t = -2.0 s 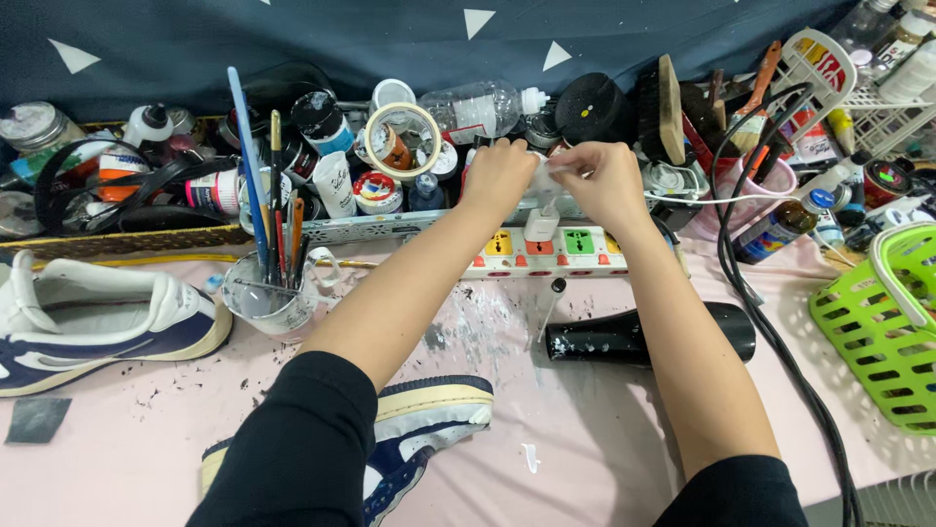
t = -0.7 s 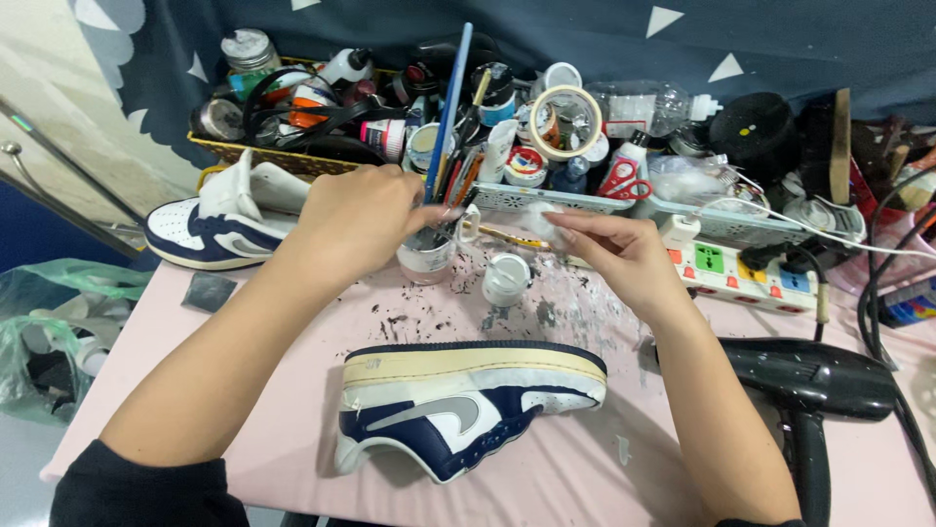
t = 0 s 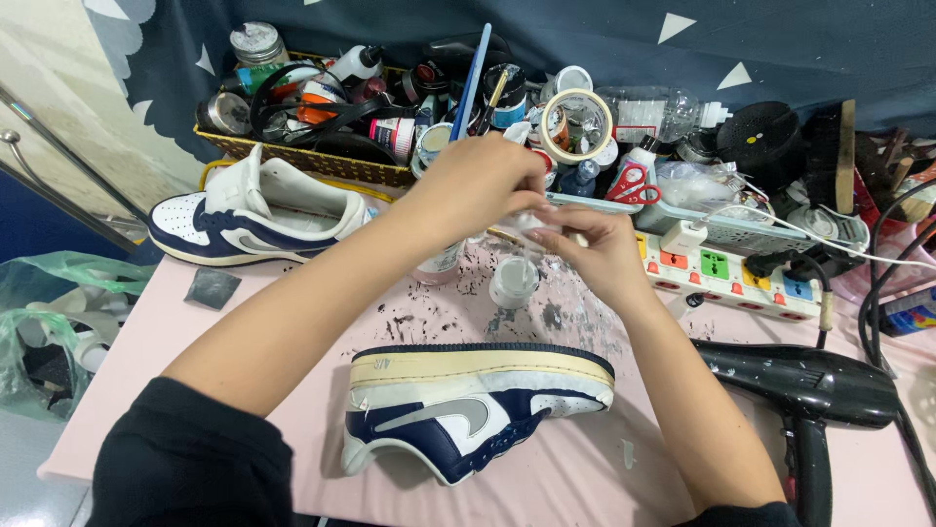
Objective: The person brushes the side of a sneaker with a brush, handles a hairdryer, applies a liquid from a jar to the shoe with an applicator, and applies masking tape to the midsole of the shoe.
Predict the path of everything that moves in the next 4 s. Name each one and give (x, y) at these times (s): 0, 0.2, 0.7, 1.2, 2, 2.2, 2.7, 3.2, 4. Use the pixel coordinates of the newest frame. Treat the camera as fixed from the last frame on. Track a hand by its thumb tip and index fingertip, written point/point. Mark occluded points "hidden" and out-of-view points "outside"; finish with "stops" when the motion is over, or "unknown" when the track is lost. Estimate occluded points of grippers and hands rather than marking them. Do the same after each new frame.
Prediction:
white cotton wad: (529, 224) (532, 231) (530, 246) (535, 258) (536, 265) (547, 274) (584, 268) (548, 253) (543, 242)
left hand: (538, 205)/(531, 197) (552, 203)/(541, 193) (553, 200)/(537, 190) (558, 202)/(549, 196) (561, 193)/(538, 186) (560, 192)/(538, 182) (562, 196)/(540, 184) (566, 203)/(551, 192) (566, 202)/(548, 193)
right hand: (540, 238)/(539, 218) (539, 242)/(540, 228) (529, 256)/(537, 247) (530, 269)/(541, 261) (529, 273)/(540, 266) (535, 279)/(544, 271) (601, 263)/(593, 256) (567, 253)/(567, 237) (547, 252)/(552, 235)

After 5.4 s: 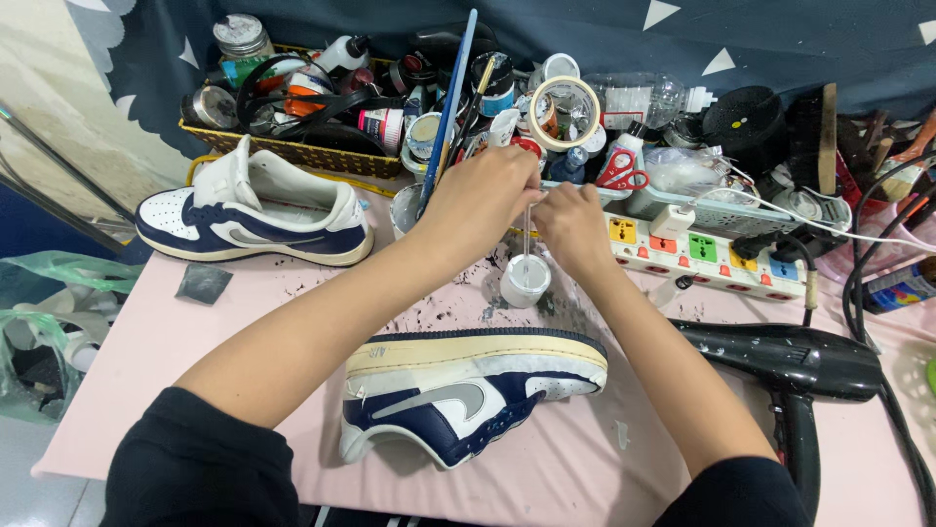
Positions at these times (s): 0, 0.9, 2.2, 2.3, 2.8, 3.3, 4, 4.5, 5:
small white paint jar: (524, 280) (524, 280) (524, 280) (520, 277) (522, 273) (525, 270) (538, 268) stops
thin clear-handled brush: (526, 234) (547, 246) (636, 257) (639, 258) (613, 277) (627, 287) (598, 316) (597, 306) (623, 290)
left hand: (537, 198)/(524, 189) (570, 221)/(572, 182) (493, 303)/(492, 253) (501, 312)/(497, 249) (524, 308)/(528, 254) (519, 299)/(524, 254) (507, 290)/(535, 251) (510, 293)/(540, 252) (515, 298)/(540, 250)
right hand: (540, 224)/(540, 219) (624, 211)/(585, 234) (646, 243)/(653, 249) (629, 253)/(637, 258) (625, 278)/(629, 281) (646, 284)/(653, 290) (590, 317)/(603, 317) (603, 306)/(620, 315) (641, 284)/(650, 299)

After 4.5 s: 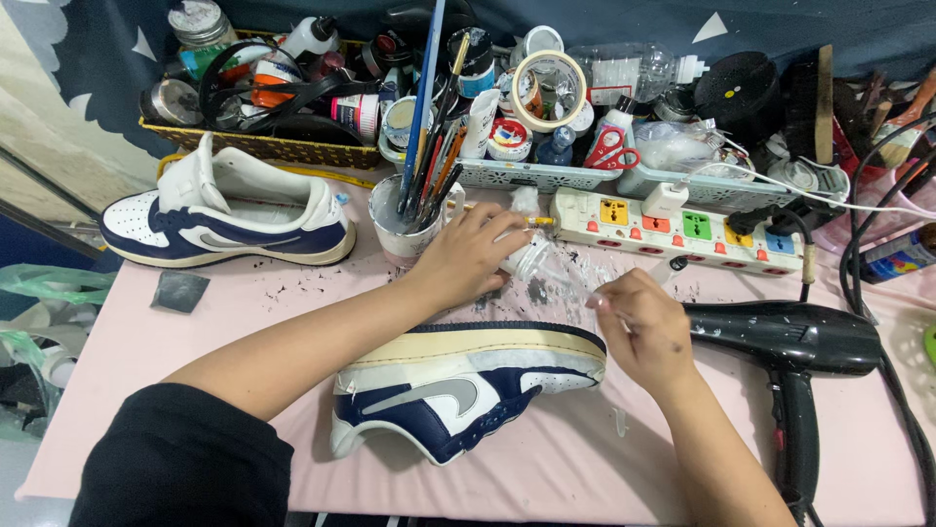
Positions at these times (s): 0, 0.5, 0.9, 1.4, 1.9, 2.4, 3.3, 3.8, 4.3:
small white paint jar: (524, 258) (522, 259) (520, 257) (528, 254) (499, 249) (475, 251) (456, 249) stops
thin clear-handled brush: (588, 294) (614, 275) (657, 275) (622, 269) (697, 260) (581, 225) (417, 154) (417, 176) (427, 191)
long black paintbrush with tan tip: (442, 113) (442, 113) (442, 113) (442, 113) (442, 113) (442, 113) (445, 69) (435, 106) (587, 86)
left hand: (499, 282)/(527, 238) (504, 287)/(527, 236) (506, 285)/(520, 235) (516, 286)/(530, 231) (503, 275)/(513, 219) (474, 283)/(479, 206) (422, 152)/(447, 133) (428, 179)/(451, 163) (433, 199)/(446, 179)
right hand: (595, 294)/(612, 302) (633, 268)/(643, 283) (669, 254)/(678, 279) (667, 251)/(666, 276) (735, 240)/(730, 268) (598, 209)/(613, 212) (433, 98)/(453, 100) (431, 151)/(435, 128) (578, 85)/(587, 90)

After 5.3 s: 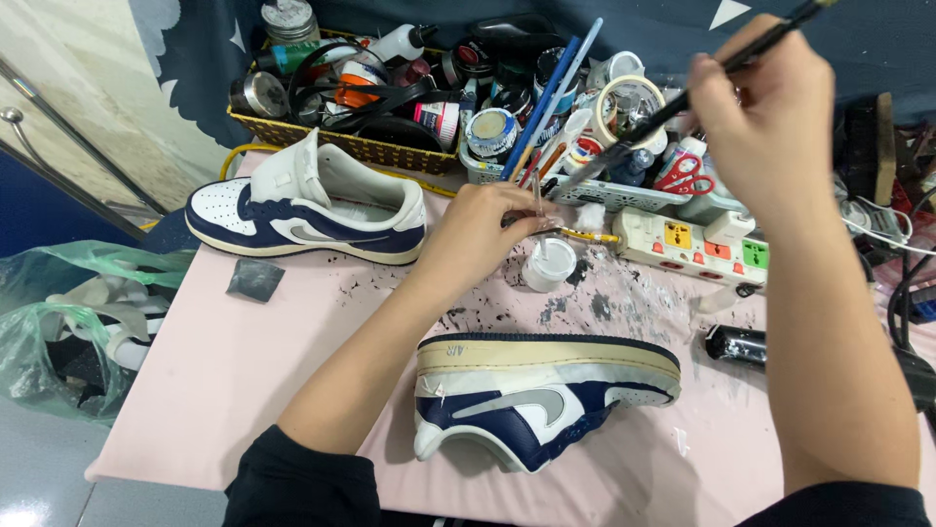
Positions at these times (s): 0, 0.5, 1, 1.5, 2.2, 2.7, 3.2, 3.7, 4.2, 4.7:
small white paint jar: (548, 265) (548, 265) (548, 265) (548, 265) (560, 269) (610, 282) stops
thin clear-handled brush: (538, 209) (537, 207) (545, 201) (616, 216) (628, 269) (713, 338) (712, 346) (683, 344) (699, 324) (710, 321)
long black paintbrush with tan tip: (693, 97) (711, 103) (544, 123) stops
left hand: (542, 225)/(553, 206) (543, 226)/(551, 208) (544, 221)/(546, 210) (598, 225)/(581, 182) (560, 301)/(556, 230) (596, 314)/(627, 247) (590, 316)/(618, 252) (591, 312)/(617, 251) (583, 307)/(611, 246) (591, 310)/(619, 249)
right hand: (698, 67)/(709, 86) (688, 94)/(703, 111) (548, 116)/(557, 120) (627, 197)/(628, 197) (652, 272)/(646, 270) (757, 357)/(755, 358) (753, 355)/(757, 354) (721, 362)/(722, 352) (731, 335)/(734, 333) (736, 335)/(738, 334)

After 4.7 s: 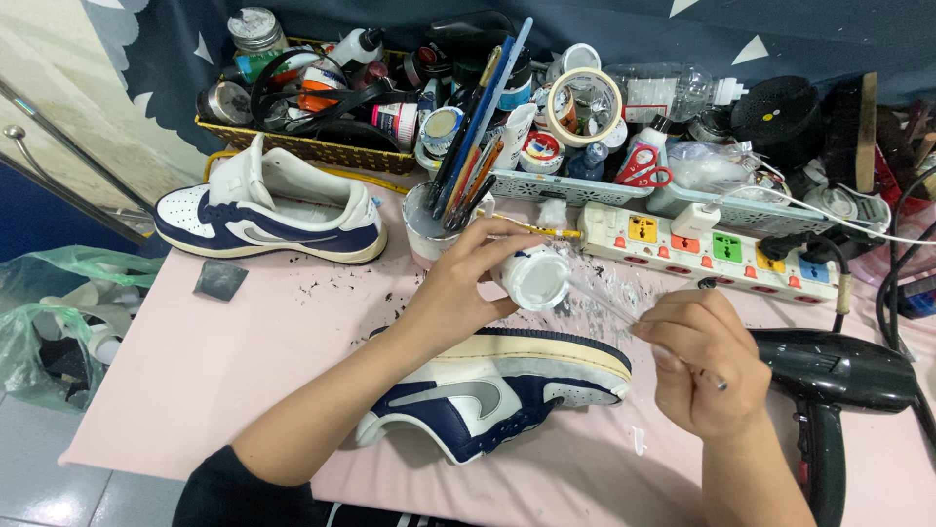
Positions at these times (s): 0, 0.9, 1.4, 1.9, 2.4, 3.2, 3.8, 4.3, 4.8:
thin clear-handled brush: (622, 315) (600, 327) (601, 324) (597, 325) (602, 305) (603, 310) (593, 322) (597, 320) (619, 277)
left hand: (526, 306)/(543, 242) (518, 303)/(536, 240) (515, 302)/(535, 240) (517, 303)/(534, 238) (517, 299)/(536, 237) (517, 298)/(533, 234) (513, 297)/(531, 235) (516, 298)/(536, 237) (539, 325)/(549, 256)
right hand: (649, 329)/(647, 327) (636, 334)/(631, 332) (634, 338)/(635, 332) (623, 342)/(628, 335) (632, 321)/(632, 319) (628, 323)/(628, 320) (624, 330)/(623, 330) (624, 332)/(625, 329) (662, 280)/(661, 283)

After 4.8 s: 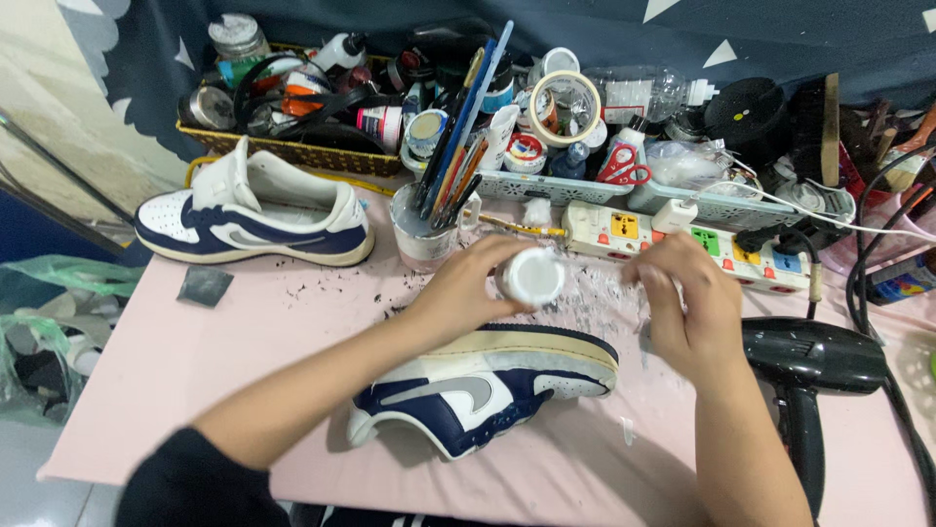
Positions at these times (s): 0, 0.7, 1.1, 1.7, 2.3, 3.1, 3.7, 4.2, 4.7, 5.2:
navy and white sneaker with taped side: (480, 385) (480, 385) (480, 385) (477, 378) (487, 363) (541, 379) (541, 373) (534, 383) stops
small white paint jar: (532, 277) (509, 241) (510, 250) stops
thin clear-handled brush: (604, 265) (527, 190) stops
roll of masking tape: (565, 107) (567, 101) (598, 77) (681, 302) (713, 381) (731, 404) (774, 427) (695, 444) (685, 456) (772, 525)
left hand: (527, 314)/(536, 246) (518, 273)/(491, 218) (495, 293)/(484, 209) (395, 438)/(411, 464) (467, 423)/(476, 384) (608, 332)/(602, 316) (564, 383)/(563, 310) (603, 409)/(611, 359) (601, 440)/(590, 433) (581, 462)/(567, 467)
right hand: (644, 263)/(642, 266) (569, 142)/(571, 124) (581, 116)/(593, 103) (677, 319)/(690, 312) (674, 379)/(672, 373) (661, 395)/(683, 393) (797, 439)/(741, 457) (773, 439)/(743, 503) (775, 454)/(765, 472) (712, 464)/(735, 441)

